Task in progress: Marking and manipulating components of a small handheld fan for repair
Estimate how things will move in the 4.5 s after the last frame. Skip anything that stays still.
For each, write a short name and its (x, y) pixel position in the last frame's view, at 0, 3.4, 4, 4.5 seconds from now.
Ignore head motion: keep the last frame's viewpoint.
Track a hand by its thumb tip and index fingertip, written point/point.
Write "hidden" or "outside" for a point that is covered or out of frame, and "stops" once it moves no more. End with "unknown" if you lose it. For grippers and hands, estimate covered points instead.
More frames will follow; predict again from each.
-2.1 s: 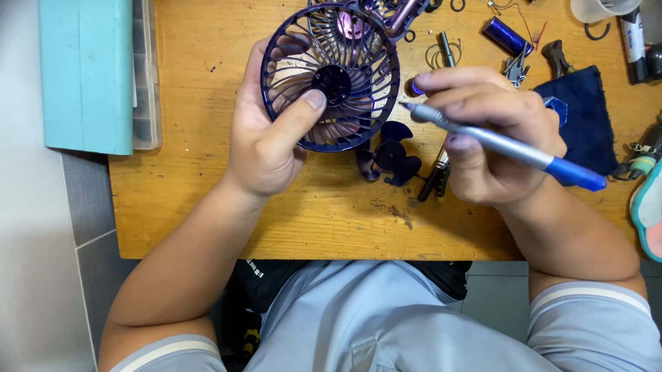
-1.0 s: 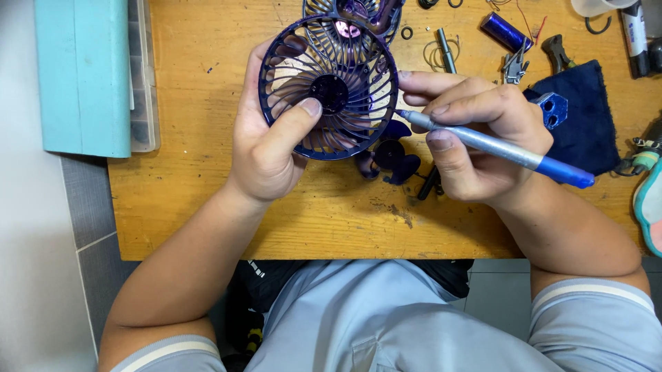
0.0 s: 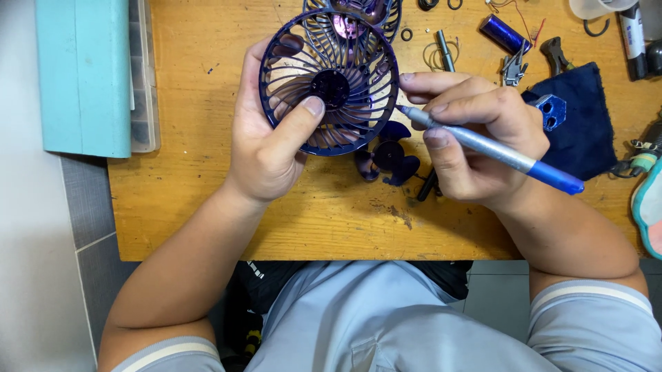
purple fan grille housing with handle: (330, 88) (348, 94) (351, 98) (354, 99)
silver and blue marker pen: (491, 149) hidden (494, 160) (511, 152)
left hand: (316, 100)/(291, 44) (326, 95)/(317, 57) (336, 100)/(323, 56) (341, 101)/(329, 59)

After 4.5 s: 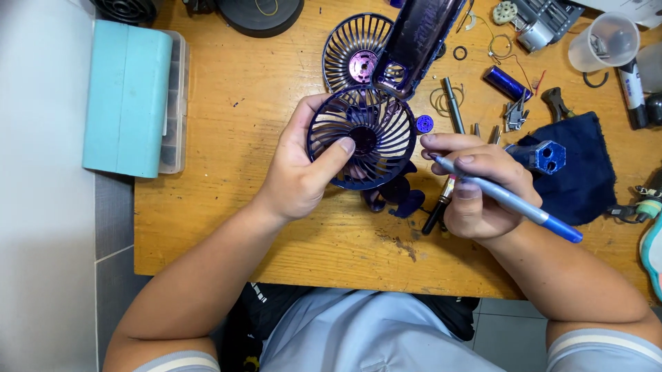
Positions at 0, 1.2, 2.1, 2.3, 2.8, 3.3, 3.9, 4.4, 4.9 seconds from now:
silver and blue marker pen: (505, 197) (509, 193) (498, 195) (495, 199) (492, 204) (490, 200) (492, 198) (494, 197) (488, 203)
left hand: (349, 140)/(341, 102) (343, 141)/(339, 99) (344, 139)/(335, 99) (346, 139)/(336, 99) (345, 140)/(334, 100) (344, 139)/(335, 92) (344, 139)/(334, 96) (344, 140)/(332, 94) (343, 139)/(329, 95)
right hand: (466, 176)/(459, 162) (458, 180)/(461, 168) (440, 180)/(443, 170) (436, 184)/(439, 175) (432, 184)/(436, 175) (434, 186)/(437, 176) (439, 184)/(439, 174) (436, 184)/(438, 173) (430, 188)/(432, 177)

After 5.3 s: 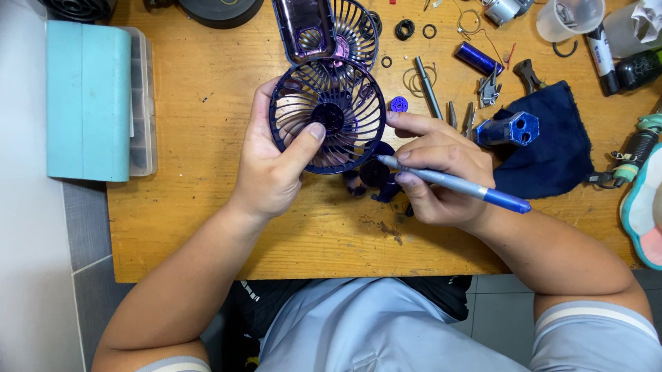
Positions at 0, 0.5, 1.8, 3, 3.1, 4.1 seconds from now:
silver and blue marker pen: (454, 183) (473, 173) (470, 165) (468, 167) (472, 163) (469, 171)
left hand: (317, 127)/(295, 81) (333, 134)/(303, 81) (324, 129)/(305, 79) (324, 129)/(307, 84) (326, 130)/(308, 84) (320, 127)/(305, 78)
right hand: (400, 169)/(403, 159) (418, 159)/(419, 149) (418, 152)/(420, 144) (412, 156)/(415, 147) (417, 151)/(420, 142) (415, 157)/(417, 149)

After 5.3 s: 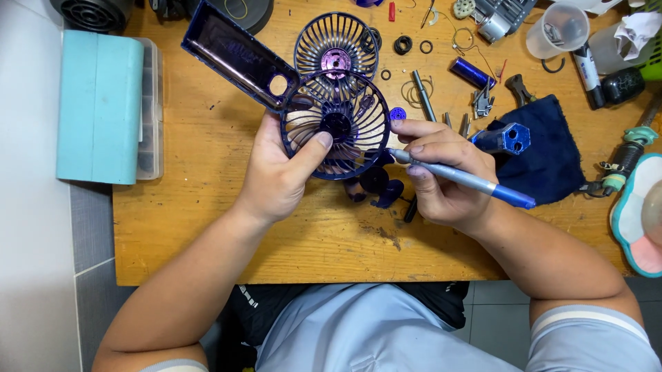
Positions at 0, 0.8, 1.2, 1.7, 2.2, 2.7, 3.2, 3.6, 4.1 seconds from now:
silver and blue marker pen: (461, 177) (454, 186) (457, 183) (452, 188) (455, 182) (455, 183) (464, 176) stops
left hand: (320, 136)/(304, 95) (318, 135)/(302, 97) (321, 136)/(306, 99) (328, 134)/(321, 97) (331, 135)/(325, 104) (326, 132)/(329, 109) stops

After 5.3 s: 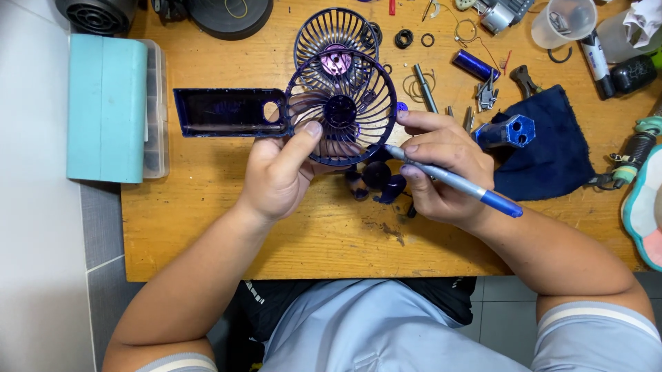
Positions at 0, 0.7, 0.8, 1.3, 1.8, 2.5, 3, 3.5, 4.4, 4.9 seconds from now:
purple fan grille housing with handle: (339, 111) (340, 106) (342, 105) (342, 104) (344, 103) (345, 108) (370, 128) (389, 143) (362, 139) (355, 134)
silver and blue marker pen: (454, 180) (455, 180) (457, 177) (458, 172) (457, 174) (464, 155) (473, 115) (479, 109) (533, 137) (514, 153)
left hand: (322, 125)/(333, 115) (322, 132)/(335, 111) (324, 134)/(336, 110) (324, 133)/(335, 108) (329, 133)/(342, 112) (303, 123)/(346, 117) (338, 163)/(366, 144) (330, 160)/(365, 118) (331, 179)/(349, 118) (326, 175)/(342, 120)
right hand: (403, 164)/(406, 153) (404, 163)/(409, 155) (405, 161)/(409, 152) (407, 157)/(410, 149) (405, 159)/(410, 150) (438, 148)/(445, 132) (438, 113)/(450, 87) (446, 108)/(455, 83) (473, 136)/(478, 122) (451, 143)/(453, 135)

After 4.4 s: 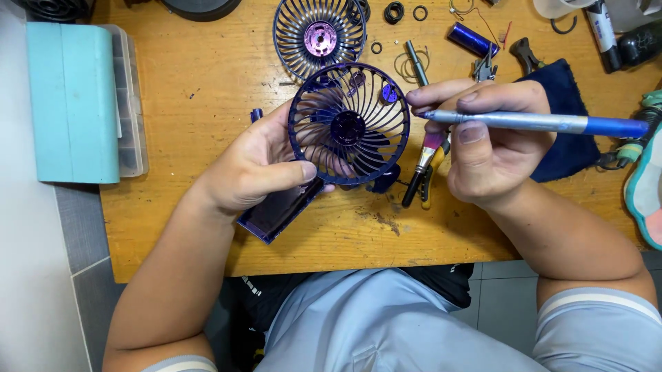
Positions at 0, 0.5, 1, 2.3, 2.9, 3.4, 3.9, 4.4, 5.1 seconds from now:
purple fan grille housing with handle: (348, 128) (340, 123) (338, 118) (332, 104) (333, 101) (330, 95) (330, 92) stops
silver and blue marker pen: (533, 122) (512, 140) (508, 140) (481, 159) (474, 163) (465, 165) (452, 173) (456, 172) (467, 154)
left hand: (315, 173)/(333, 105) (310, 169)/(325, 107) (309, 164)/(322, 104) (309, 156)/(316, 96) (312, 153)/(316, 87) (313, 148)/(312, 84) (315, 144)/(312, 82) (317, 141)/(308, 78) (327, 140)/(271, 44)
right hand: (467, 122)/(473, 106) (443, 130)/(445, 121) (439, 131)/(442, 122) (424, 148)/(426, 133) (416, 150)/(417, 137) (411, 153)/(413, 139) (401, 160)/(402, 145) (402, 158)/(405, 145) (413, 142)/(416, 127)

